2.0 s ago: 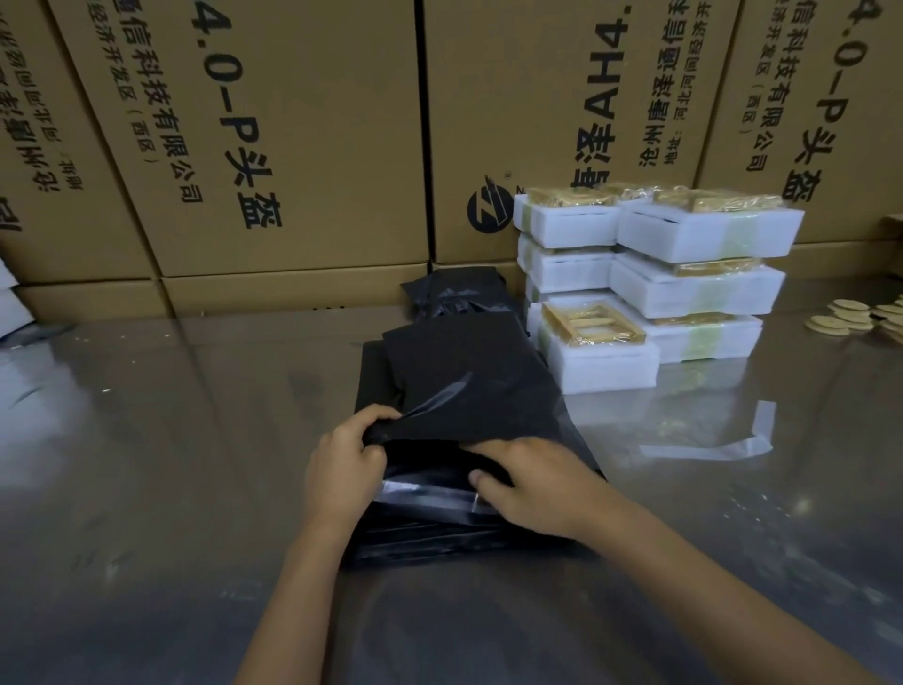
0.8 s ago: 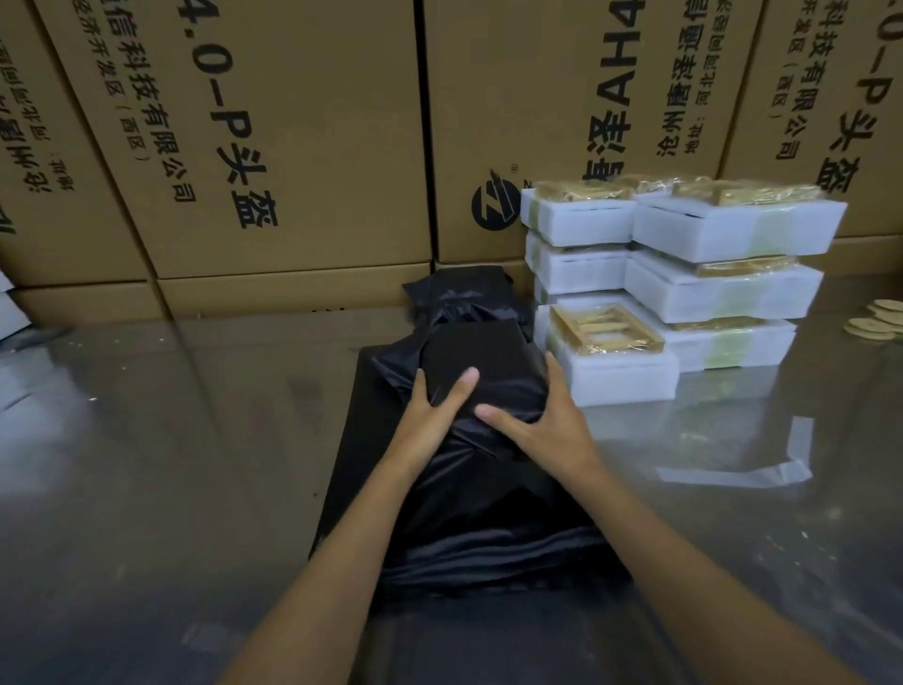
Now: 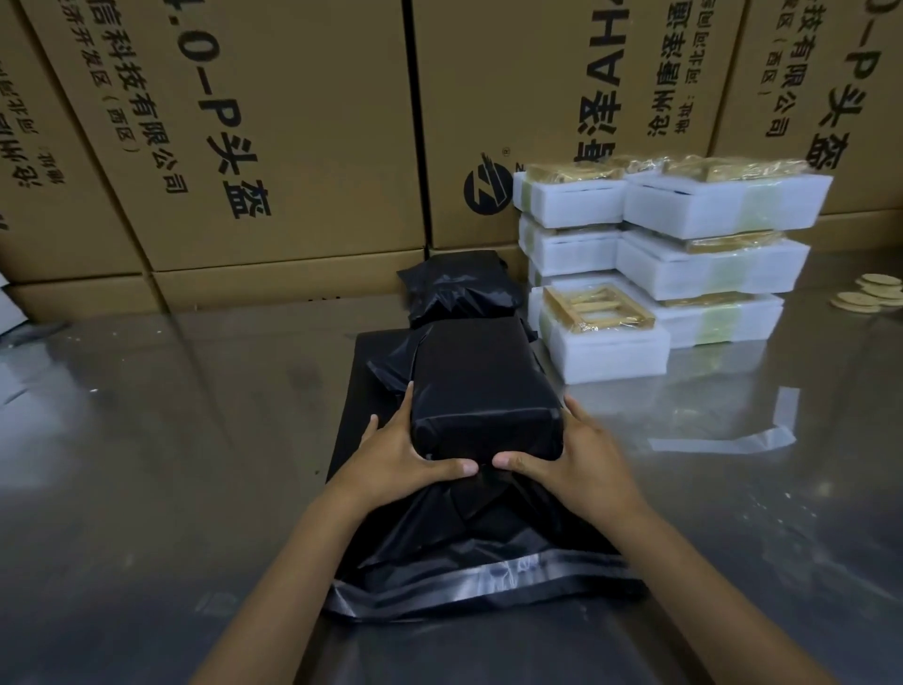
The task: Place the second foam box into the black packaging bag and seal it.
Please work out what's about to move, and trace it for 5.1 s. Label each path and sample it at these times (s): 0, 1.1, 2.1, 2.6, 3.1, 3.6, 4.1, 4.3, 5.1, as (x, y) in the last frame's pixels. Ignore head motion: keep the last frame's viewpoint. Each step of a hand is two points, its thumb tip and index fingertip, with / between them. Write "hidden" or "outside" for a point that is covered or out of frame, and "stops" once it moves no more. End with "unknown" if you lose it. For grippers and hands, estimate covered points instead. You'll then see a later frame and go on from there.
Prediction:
black plastic mailer bag: (480, 445) (475, 462) (472, 403) (476, 400) (493, 450) (489, 482) (485, 484) (493, 487) (487, 443)
left hand: (476, 461)/(429, 369) (368, 456)/(389, 431) (353, 351)/(369, 361) (392, 388)/(382, 386) (390, 379)/(400, 404) (466, 546)/(441, 489) (465, 486)/(417, 483) (411, 474)/(403, 480) (402, 469)/(419, 474)
right hand: (495, 455)/(526, 397) (609, 490)/(592, 436) (576, 368)/(568, 370) (566, 386)/(570, 409) (617, 394)/(590, 410) (550, 526)/(552, 473) (537, 479)/(578, 496) (625, 475)/(624, 482) (600, 482)/(591, 476)

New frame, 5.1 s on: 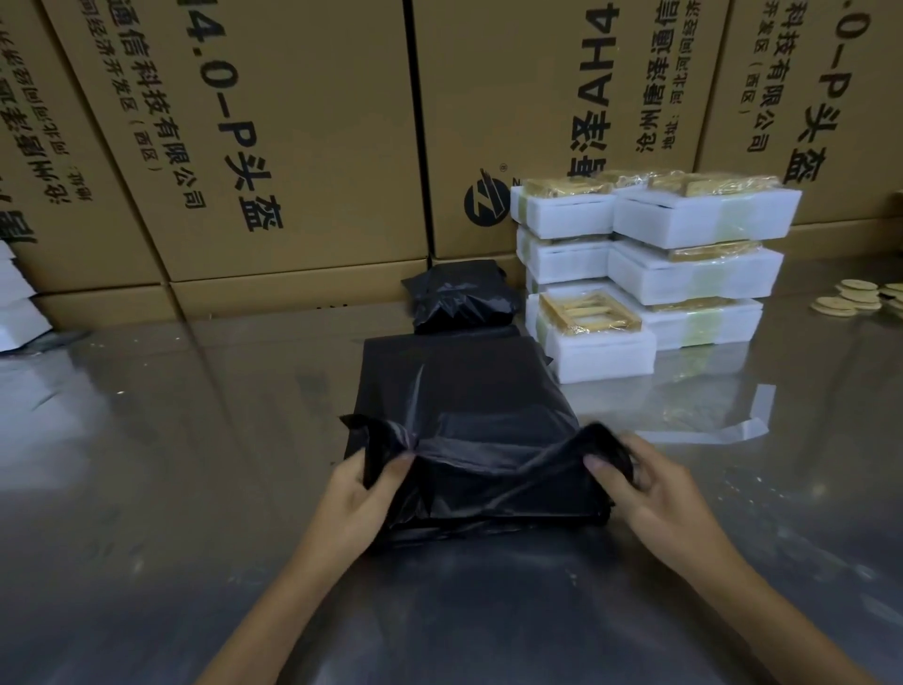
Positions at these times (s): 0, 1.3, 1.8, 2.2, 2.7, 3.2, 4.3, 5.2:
translucent adhesive liner strip: hidden hidden hidden hidden hidden hidden (420, 356) (445, 350)
left hand: (412, 452)/(426, 457) (426, 418)/(429, 432) (386, 394)/(396, 421) (397, 426)/(393, 413) (392, 389)/(367, 388) (389, 398)/(364, 391) (392, 394)/(387, 393) (423, 426)/(397, 396)
right hand: (586, 465)/(579, 460) (558, 397)/(577, 422) (563, 334)/(568, 318) (395, 360)/(388, 369) (391, 391)/(376, 403) (394, 394)/(387, 395) (430, 340)/(420, 346) (460, 326)/(454, 327)

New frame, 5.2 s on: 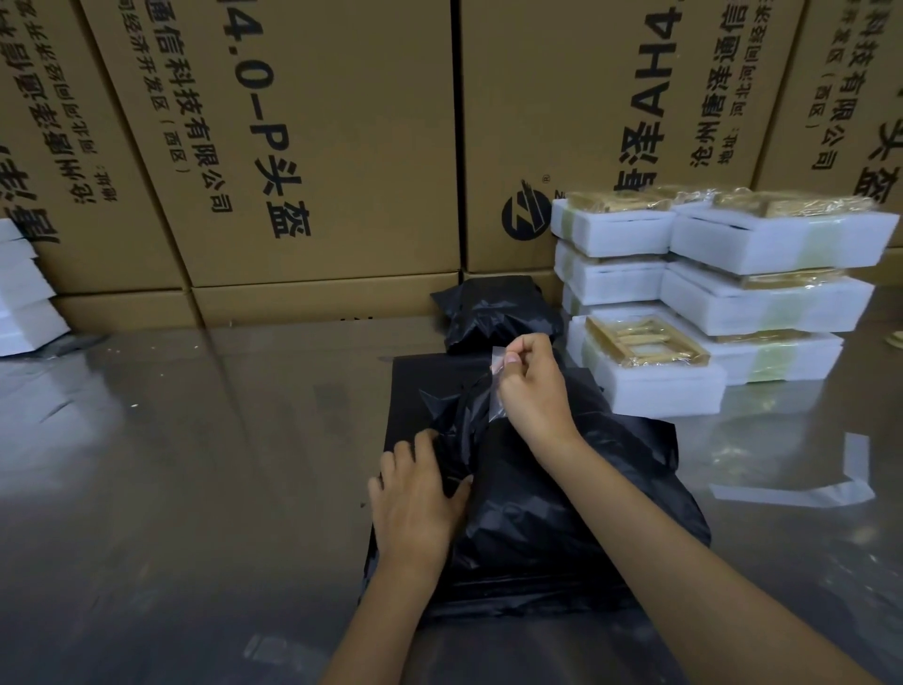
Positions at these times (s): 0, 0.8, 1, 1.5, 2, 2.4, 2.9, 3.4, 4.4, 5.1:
black plastic mailer bag: (550, 473) (579, 469) (578, 467) (557, 467) (554, 469) (555, 466) (552, 467) (555, 469) (540, 443) (497, 362)
translucent adhesive liner strip: (498, 384) (663, 388) (688, 424) (740, 466) (744, 465) (777, 474) stops
left hand: (466, 467)/(436, 430) (568, 450)/(523, 408) (630, 457)/(567, 404) (627, 445)/(605, 376) (636, 425)/(610, 368) (493, 395)/(457, 374) (548, 401)/(482, 373) (532, 405)/(482, 379) (518, 413)/(500, 438) (466, 385)/(443, 374)
right hand: (514, 356)/(507, 356) (694, 383)/(687, 382) (723, 423)/(711, 419) (793, 493)/(785, 479) (775, 476)/(776, 460) (702, 468)/(694, 437) (551, 423)/(570, 376) (572, 419)/(582, 413) (596, 448)/(603, 415) (585, 373)/(560, 388)

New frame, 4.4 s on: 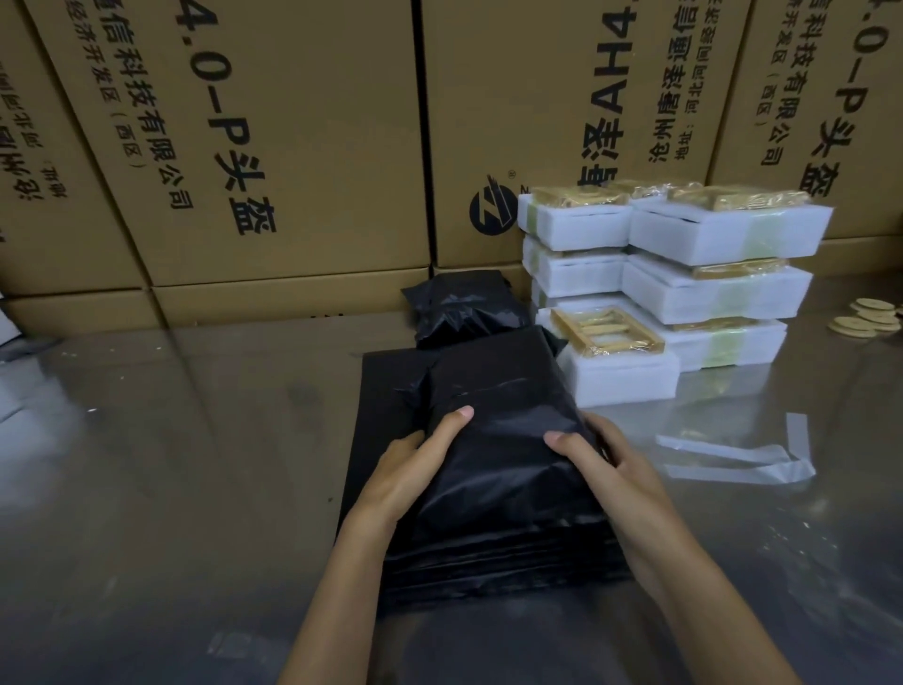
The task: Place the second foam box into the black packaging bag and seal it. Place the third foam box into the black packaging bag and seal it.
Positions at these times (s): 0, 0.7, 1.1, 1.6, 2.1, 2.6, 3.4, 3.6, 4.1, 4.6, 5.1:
black plastic mailer bag: (497, 431) (454, 358) (498, 259) (467, 266) (471, 267) (470, 268) stops
white foam box with wrapped wooden frame: (614, 354) (614, 354) (614, 354) (614, 354) (614, 354) (614, 354) (614, 354) (616, 350) (625, 348) (621, 346) (637, 311)
left hand: (477, 402)/(465, 428) (429, 378)/(408, 368) (485, 249)/(472, 252) (463, 293)/(435, 269) (449, 280)/(436, 268) (446, 287)/(421, 267) (622, 349)/(604, 356) (623, 364)/(586, 362) (580, 338)/(587, 352) (611, 321)/(569, 326) (652, 353)/(556, 271)
right hand: (550, 433)/(559, 402) (546, 363)/(523, 378) (568, 375)/(537, 377) (556, 386)/(534, 382) (556, 386)/(535, 382) (552, 388)/(533, 383) (622, 415)/(592, 410) (635, 417)/(604, 416) (629, 420)/(599, 418) (630, 406)/(599, 411) (697, 363)/(625, 354)

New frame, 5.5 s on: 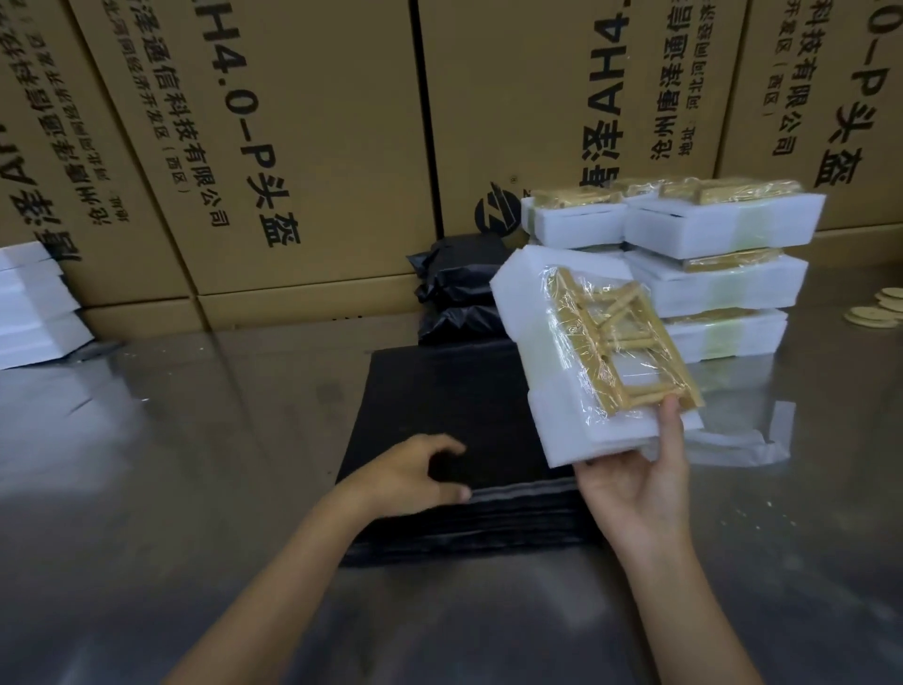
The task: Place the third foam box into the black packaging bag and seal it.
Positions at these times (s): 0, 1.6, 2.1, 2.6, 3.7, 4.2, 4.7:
black plastic mailer bag: (459, 421) (451, 430) (444, 402) (435, 371) (413, 381) (451, 387) (515, 389)
white foam box with wrapped wooden frame: (595, 356) (577, 401) (544, 433) (512, 465) (510, 449) (523, 463) (546, 458)
left hand: (475, 490)/(472, 448) (375, 461)/(413, 424) unknown

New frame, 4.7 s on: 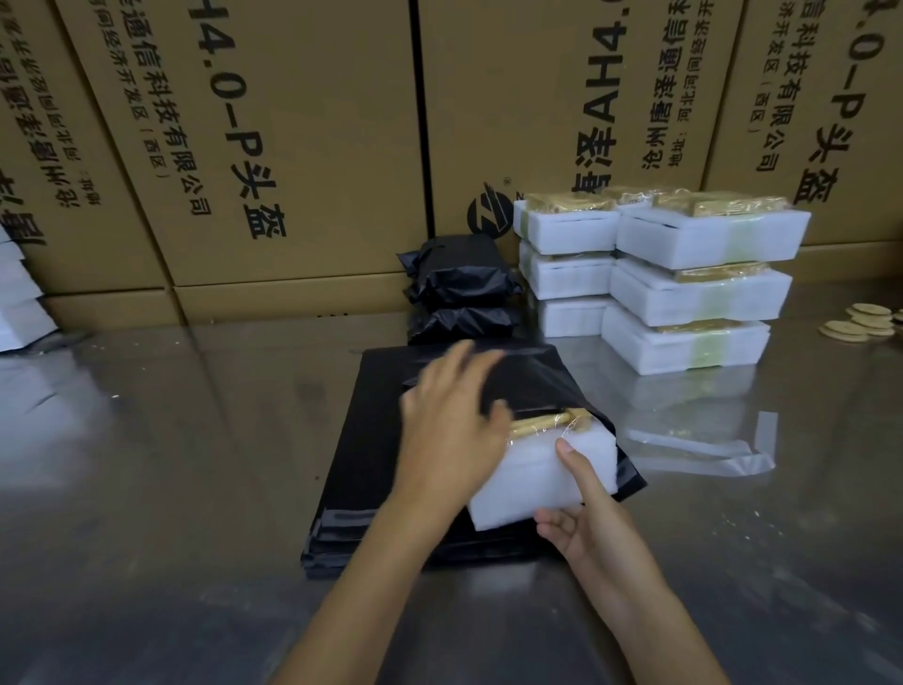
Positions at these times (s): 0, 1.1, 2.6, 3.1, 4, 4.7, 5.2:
black plastic mailer bag: (511, 395) (482, 406) (459, 444) (465, 438) (471, 470) (471, 478) (470, 467)
left hand: (501, 398)/(498, 344) (385, 489)/(385, 461) (440, 415)/(407, 367) (480, 410)/(419, 362) (461, 478)/(427, 423) (332, 553)/(411, 476) (397, 551)/(423, 488)
right hand: (553, 447)/(535, 461) (510, 422)/(511, 412) (515, 400)/(506, 413) (466, 411)/(532, 366) (527, 468)/(545, 434) (618, 537)/(537, 487) (568, 472)/(554, 484)

